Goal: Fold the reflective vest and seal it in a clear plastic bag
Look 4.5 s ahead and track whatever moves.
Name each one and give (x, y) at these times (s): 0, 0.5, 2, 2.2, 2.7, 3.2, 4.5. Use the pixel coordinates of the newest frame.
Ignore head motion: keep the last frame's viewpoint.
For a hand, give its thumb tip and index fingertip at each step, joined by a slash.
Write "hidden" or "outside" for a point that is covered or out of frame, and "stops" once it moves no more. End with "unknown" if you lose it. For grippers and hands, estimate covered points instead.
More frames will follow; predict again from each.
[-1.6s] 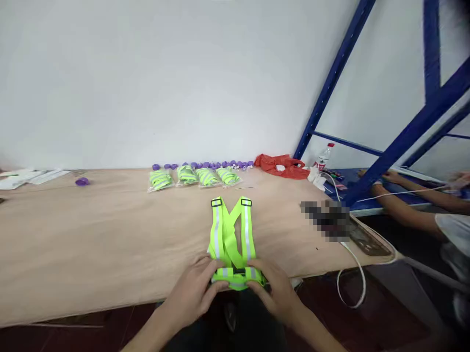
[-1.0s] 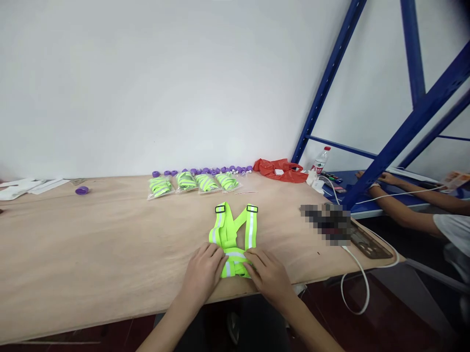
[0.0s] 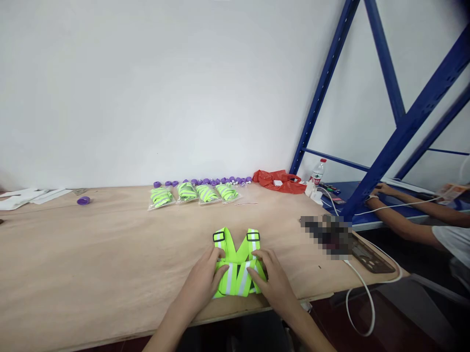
neon green reflective vest: (236, 266) (234, 280) (233, 278) (234, 280) (235, 280) (231, 286) (262, 263)
left hand: (225, 264)/(226, 261) (222, 318)/(227, 282) (220, 261)/(222, 266) (221, 260)/(225, 262) (222, 266)/(227, 267) (219, 262)/(221, 260) (247, 212)/(249, 209)
right hand: (252, 265)/(250, 255) (248, 318)/(242, 274) (239, 262)/(236, 261) (227, 288)/(227, 257) (230, 293)/(221, 266) (221, 310)/(216, 266) (263, 271)/(254, 252)

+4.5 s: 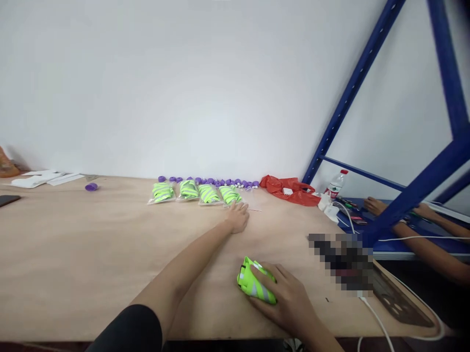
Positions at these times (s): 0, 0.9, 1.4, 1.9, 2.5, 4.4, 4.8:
neon green reflective vest: (256, 282) (253, 306) (235, 288) (209, 240) (213, 240) (214, 232) (213, 233)
clear plastic zip bag: (252, 204) (251, 211) (210, 216) (205, 215) (199, 213) hidden (195, 223)
left hand: (248, 220)/(251, 216) (245, 218)/(252, 218) (199, 233)/(210, 221) unknown
right hand: (256, 291)/(249, 268) (261, 332)/(244, 284) (244, 290)/(226, 270) (216, 246)/(203, 227) (220, 246)/(208, 228) (216, 242)/(219, 217) (218, 243)/(220, 216)

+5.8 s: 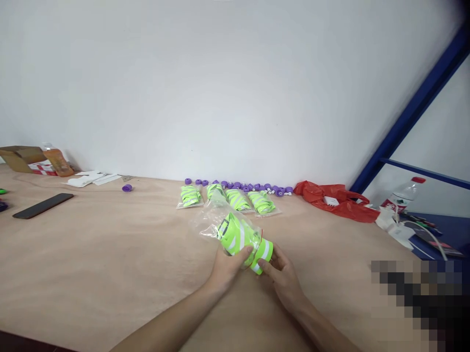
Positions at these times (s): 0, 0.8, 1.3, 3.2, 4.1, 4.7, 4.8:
neon green reflective vest: (245, 243) (243, 240) (243, 241) (245, 240) (268, 280) (260, 288) (260, 288)
clear plastic zip bag: (231, 233) (242, 236) (243, 240) (245, 244) (268, 278) (260, 286) (260, 286)
left hand: (253, 244)/(249, 239) (266, 260)/(262, 253) (257, 252)/(253, 251) (255, 255)/(255, 253) (233, 234)/(239, 247) (240, 238)/(241, 256) (239, 237)/(240, 254)
right hand: (259, 257)/(256, 245) (259, 257)/(253, 245) (253, 261)/(251, 262) (255, 265)/(248, 246) (275, 237)/(277, 245) (271, 240)/(260, 243) (270, 240)/(260, 241)

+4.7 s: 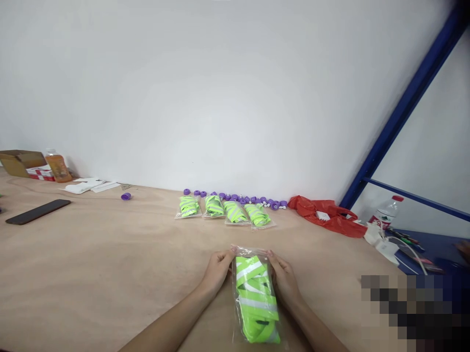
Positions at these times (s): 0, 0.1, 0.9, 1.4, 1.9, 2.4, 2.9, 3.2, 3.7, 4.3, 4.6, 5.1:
neon green reflective vest: (256, 298) (256, 298) (255, 300) (256, 303) (256, 306) (255, 308) (255, 310) (255, 311) (256, 312) (256, 310) (256, 310) (284, 263)
clear plastic zip bag: (256, 296) (256, 296) (255, 298) (256, 301) (256, 303) (255, 305) (255, 307) (255, 308) (256, 309) (256, 307) (256, 307) (284, 262)
left hand: (238, 247)/(238, 267) (237, 246)/(237, 265) (238, 248)/(232, 258) (241, 251)/(236, 259) (245, 256)/(241, 263) (247, 260)/(243, 267) (250, 263)/(243, 269) (250, 264)/(245, 269) (251, 266)/(244, 270) (247, 264)/(240, 268) (248, 264)/(238, 269) (242, 249)/(243, 254)
right hand: (267, 250)/(257, 253) (266, 250)/(256, 252) (265, 254)/(264, 259) (264, 256)/(265, 263) (260, 259)/(261, 267) (257, 262)/(258, 271) (255, 264)/(255, 273) (254, 265)/(256, 275) (252, 265)/(253, 274) (255, 264)/(255, 272) (255, 263)/(256, 272) (294, 239)/(293, 243)

